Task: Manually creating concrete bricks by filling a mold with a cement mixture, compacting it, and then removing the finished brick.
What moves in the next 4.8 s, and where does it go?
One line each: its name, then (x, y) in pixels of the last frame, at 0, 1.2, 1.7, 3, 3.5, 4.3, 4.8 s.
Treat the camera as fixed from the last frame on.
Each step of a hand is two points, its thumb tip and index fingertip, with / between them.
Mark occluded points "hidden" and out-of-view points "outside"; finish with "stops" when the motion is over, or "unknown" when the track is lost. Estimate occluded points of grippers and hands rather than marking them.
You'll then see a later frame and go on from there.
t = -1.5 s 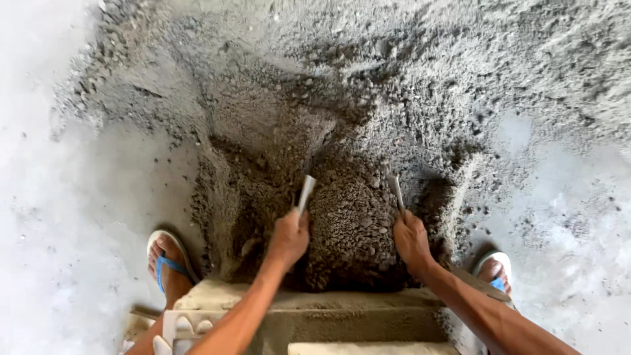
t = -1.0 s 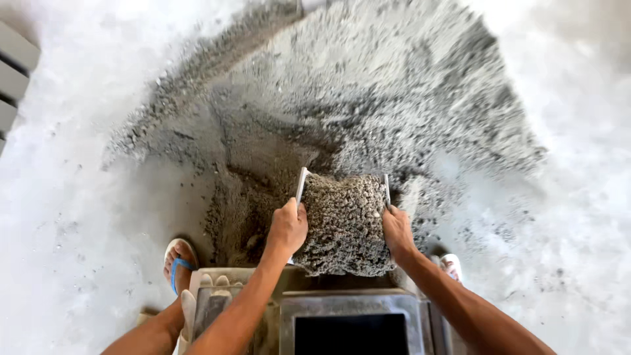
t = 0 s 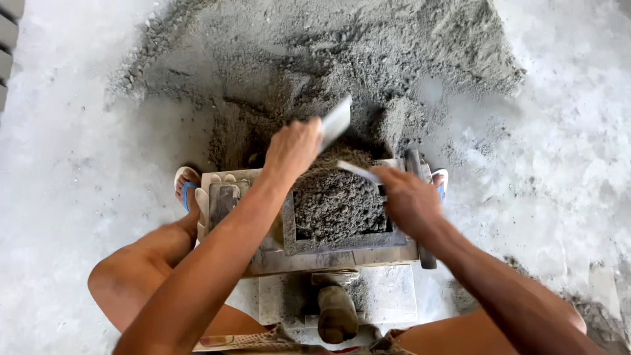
metal scraper plate: (334, 122) (298, 154) (311, 177) (345, 182) (248, 219) (311, 144) (311, 144)
metal scraper plate: (360, 173) (323, 179) (396, 184) (356, 259) (433, 238) (354, 140) (354, 140)
left hand: (318, 140)/(315, 129) (293, 191)/(285, 175) (311, 214)/(303, 201) (321, 196)/(330, 181) (249, 228)/(241, 228) (284, 143)/(281, 153) (213, 176)/(211, 180)
right hand: (390, 189)/(373, 176) (360, 181)/(337, 173) (408, 222)/(393, 198) (385, 237)/(372, 240) (436, 239)/(442, 252) (397, 142)/(400, 123) (385, 169)/(382, 165)

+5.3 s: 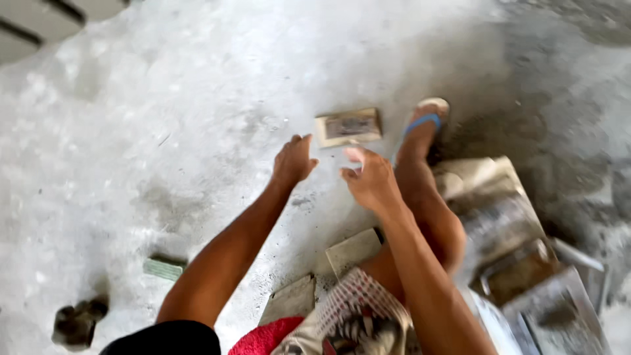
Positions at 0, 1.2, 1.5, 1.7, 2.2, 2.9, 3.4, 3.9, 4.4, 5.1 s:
wooden tamper block with handle: (348, 127) (472, 130) (552, 319) (546, 340) (519, 330) (526, 330) (516, 324) (525, 330) (539, 351) outside
left hand: (319, 160)/(313, 136) (530, 151)/(541, 110) outside/(630, 354) outside outside (500, 334)/(560, 309) (487, 324)/(548, 304) (497, 324)/(549, 302) outside/(575, 331) outside
right hand: (348, 169)/(350, 151) (601, 299)/(601, 283) outside outside outside outside outside outside outside outside

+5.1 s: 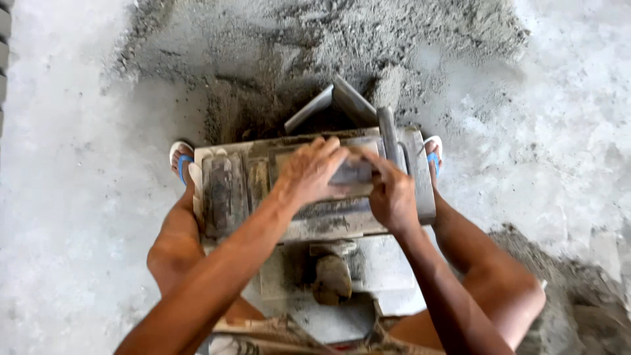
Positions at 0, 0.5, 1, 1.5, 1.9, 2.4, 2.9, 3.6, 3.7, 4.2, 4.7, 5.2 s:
wide metal scraper with rolled edge: (542, 285) (542, 285) (542, 285) (542, 285) (542, 285) (542, 303) (443, 335) (586, 338) (614, 311) (374, 200) (397, 161) (372, 195)
wooden tamper block with handle: (335, 174) (67, 251) (138, 302) (113, 293) hidden hidden hidden hidden hidden hidden hidden hidden
left hand: (349, 193)/(341, 160) (123, 247)/(92, 219) (172, 280)/(149, 272) (267, 202)/(248, 176) (366, 152)/(336, 127) outside/(607, 309) (590, 329)/(577, 334) outside (630, 252)/outside (305, 177)/(302, 158) (247, 172)/(250, 145) (298, 178)/(295, 154)
right hand: (378, 184)/(356, 147) (115, 236)/(88, 207) (150, 293)/(139, 267) (344, 144)/(350, 129) (450, 193)/(446, 165) (534, 312)/(555, 321) (458, 337)/(454, 346) (590, 344)/(598, 354) (610, 319)/(621, 330) (367, 220)/(375, 213) (405, 163)/(410, 171) (376, 189)/(413, 170)

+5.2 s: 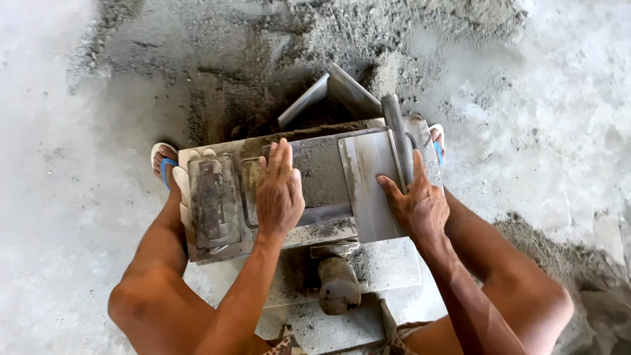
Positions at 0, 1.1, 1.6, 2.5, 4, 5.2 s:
wide metal scraper with rolled edge: (375, 185) (329, 180) (306, 190) (400, 156) (474, 176) (565, 296)
left hand: (296, 172)/(290, 146) (249, 184)/(249, 156) (249, 195)/(251, 165) (296, 182)/(292, 156) (452, 149)/(466, 135) (420, 186)/(425, 174)
right hand: (380, 178)/(417, 156) (329, 176)/(349, 178) (309, 192)/(338, 164) (409, 158)/(423, 141) (483, 197)/(487, 197) (444, 200)/(441, 191)

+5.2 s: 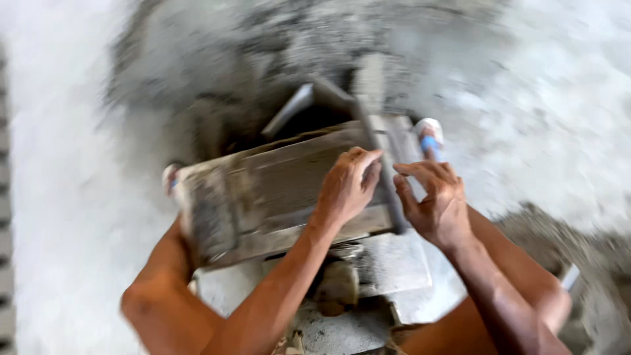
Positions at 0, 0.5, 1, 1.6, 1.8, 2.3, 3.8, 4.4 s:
metal pipe: (382, 168) (382, 168) (381, 167) (379, 165) (384, 175) (367, 186) (339, 220) (383, 224)
dark press plate with handle: (210, 215) (204, 203) (283, 180) (317, 181) (315, 181) (309, 176) (304, 180) (310, 188)
left hand: (377, 166)/(382, 155) (214, 199)/(192, 214) (288, 193)/(271, 172) (325, 194)/(314, 171) (327, 196)/(314, 173) (339, 188)/(313, 168) (298, 213)/(277, 166) (279, 180)/(253, 149)
right hand: (395, 175)/(392, 167) (246, 208)/(241, 197) (398, 178)/(400, 184) (404, 172)/(402, 174) (385, 199)/(403, 182) (348, 165)/(355, 151) (314, 191)/(335, 212) (367, 179)/(364, 207)

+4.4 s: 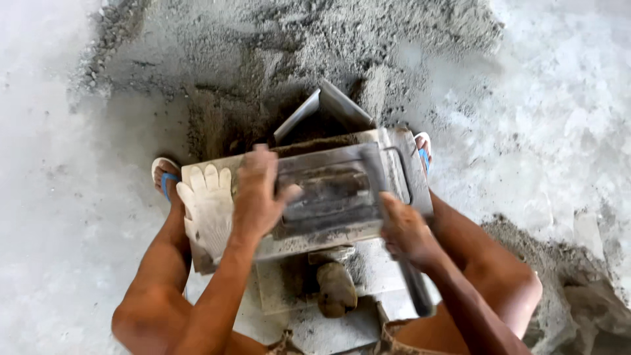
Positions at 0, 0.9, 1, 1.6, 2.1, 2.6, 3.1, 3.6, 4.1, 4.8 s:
metal brick mold with handles: (327, 189) (328, 219) (332, 224) (336, 264) (348, 310) (344, 281) (330, 263) stops
metal pipe: (396, 231) (399, 174) stops
dark press plate with handle: (329, 193) (328, 221) (333, 226) (337, 266) (350, 318) (362, 347) (343, 307) (329, 303) (198, 199) (208, 214)
left hand: (301, 184)/(275, 151) (248, 203)/(252, 219) (250, 229)/(254, 251) (274, 204)/(264, 217) (265, 286)/(268, 304) (279, 279)/(279, 286) (344, 338)/(341, 297) (329, 326)/(318, 292) (218, 207)/(196, 212) (254, 279)/(280, 276)
right hand: (387, 190)/(379, 214) (384, 163)/(380, 162) (374, 159)/(372, 155) (414, 259)/(398, 267) (432, 268)/(417, 285) (396, 261)/(399, 266) (365, 331)/(356, 303) (349, 317)/(327, 291) (219, 209)/(208, 188) (410, 254)/(406, 245)

